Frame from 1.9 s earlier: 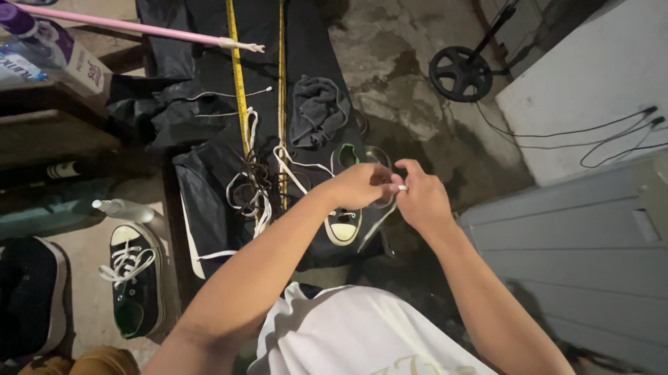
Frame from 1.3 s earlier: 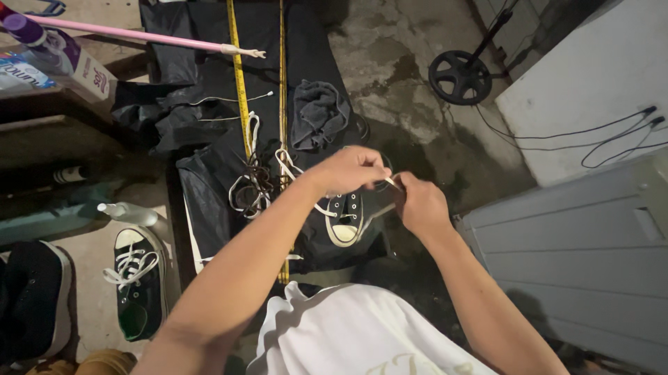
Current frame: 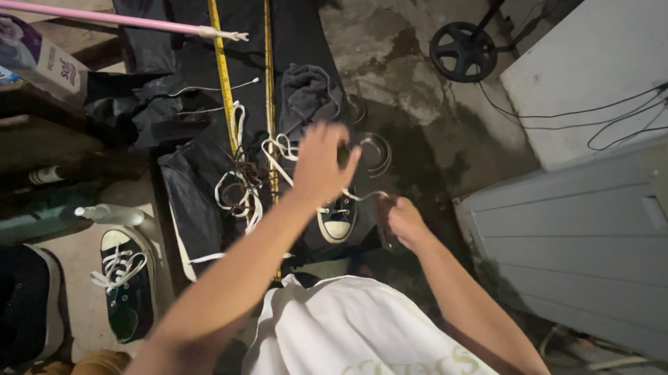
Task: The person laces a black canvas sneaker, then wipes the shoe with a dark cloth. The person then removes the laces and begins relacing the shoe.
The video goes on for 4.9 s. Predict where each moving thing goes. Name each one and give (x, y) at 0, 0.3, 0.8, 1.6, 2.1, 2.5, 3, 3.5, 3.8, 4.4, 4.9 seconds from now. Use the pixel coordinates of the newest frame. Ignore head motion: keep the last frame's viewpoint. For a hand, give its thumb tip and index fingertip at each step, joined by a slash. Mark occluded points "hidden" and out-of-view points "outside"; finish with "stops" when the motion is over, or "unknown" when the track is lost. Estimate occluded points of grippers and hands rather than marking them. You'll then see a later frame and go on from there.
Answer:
black canvas sneaker with green lining: (337, 208) (337, 208) (337, 208) (330, 180) (330, 181) (331, 181) (335, 183) (334, 187) (330, 188) (330, 175) (325, 171)
white shoelace: (355, 197) (323, 175) (320, 174) (320, 171) (319, 170) (320, 170) (321, 171) (320, 173) (316, 161) (359, 92) (369, 80)
left hand: (357, 155)/(343, 139) (368, 216)/(370, 222) (362, 212)/(357, 210) (341, 213)/(339, 214) (342, 213)/(344, 207) (341, 210)/(343, 208) (338, 213)/(336, 212) (330, 215)/(333, 214) (327, 211)/(329, 210) (328, 215)/(329, 209) (321, 210)/(323, 209)
right hand: (389, 212)/(381, 202) (378, 195)/(361, 198) (369, 203)/(358, 198) (360, 210)/(363, 209) (357, 211)/(358, 210) (356, 212)/(356, 209) (351, 219)/(356, 211) (350, 215)/(352, 208) (357, 174)/(355, 175) outside outside

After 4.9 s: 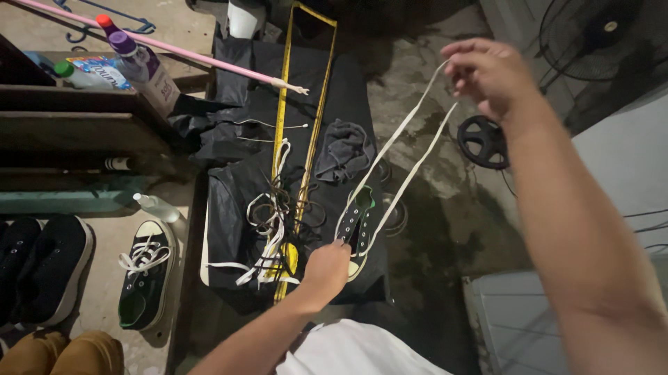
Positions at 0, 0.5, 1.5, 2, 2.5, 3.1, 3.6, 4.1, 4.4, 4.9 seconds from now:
black canvas sneaker with green lining: (357, 224) (355, 226) (341, 256) (341, 256) (341, 256) (341, 256) (341, 256) (359, 241) stops
white shoelace: (407, 151) (374, 160) (382, 188) (372, 214) (374, 231) (366, 240) (358, 248) (373, 246) (404, 238) (422, 252)
left hand: (343, 257)/(345, 257) (332, 249)/(332, 250) (356, 232)/(355, 229) (353, 229)/(357, 230) (367, 229)/(366, 234) (373, 217)/(370, 217) (382, 215)/(389, 199) (346, 280)/(375, 233) stops
right hand: (454, 59)/(446, 55) (414, 91)/(405, 88) (411, 124)/(401, 119) (394, 154)/(383, 151) (391, 169)/(380, 164) (379, 203)/(376, 184) (375, 236)/(374, 234) (393, 236)/(381, 234) (438, 225)/(426, 219) (489, 247)/(473, 240)

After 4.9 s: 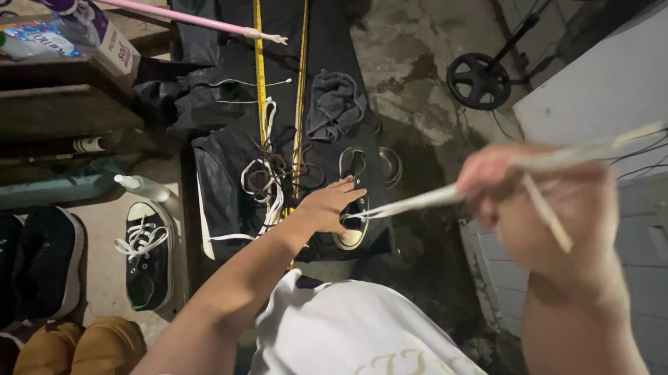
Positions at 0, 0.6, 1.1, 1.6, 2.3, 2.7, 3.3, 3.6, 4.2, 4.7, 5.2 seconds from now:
white shoelace: (428, 199) (359, 264) (354, 217) (355, 213) (354, 216) (354, 217) (355, 217) (353, 218) (350, 221) stops
left hand: (342, 237)/(365, 190) (345, 242)/(344, 207) (351, 239)/(347, 227) (353, 227)/(348, 227) (345, 228)/(347, 229) (352, 231)/(349, 227) (355, 227)/(349, 224) (353, 232)/(343, 225) (353, 237)/(341, 234) (350, 225)/(340, 231) (339, 223)/(334, 234)
right hand: (501, 185)/(482, 180) (370, 267)/(372, 271) (363, 226)/(361, 216) (361, 218)/(361, 219) (359, 224)/(359, 223) (360, 222)/(359, 226) (360, 223)/(362, 224) (361, 229)/(364, 225) (356, 232)/(361, 225) (365, 221)/(364, 218) (359, 232)/(365, 222)

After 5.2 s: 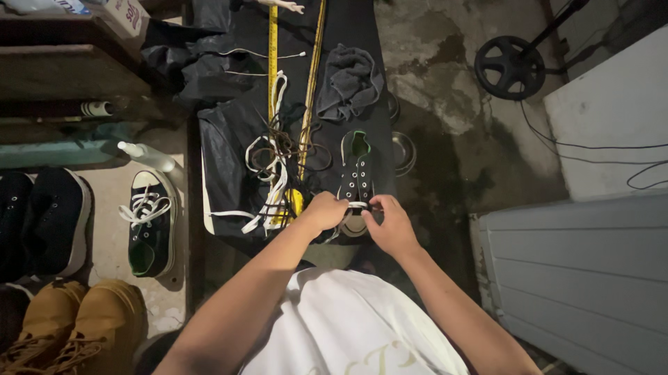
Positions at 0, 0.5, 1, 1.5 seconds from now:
white shoelace: (355, 205) (352, 211) (353, 212) (343, 227)
left hand: (345, 202)/(340, 214) (347, 226)/(340, 226) (358, 231)/(348, 229) (344, 198)/(332, 184)
right hand: (365, 213)/(372, 203) (360, 223)/(370, 205) (364, 223)/(366, 204) (353, 200)/(354, 196)

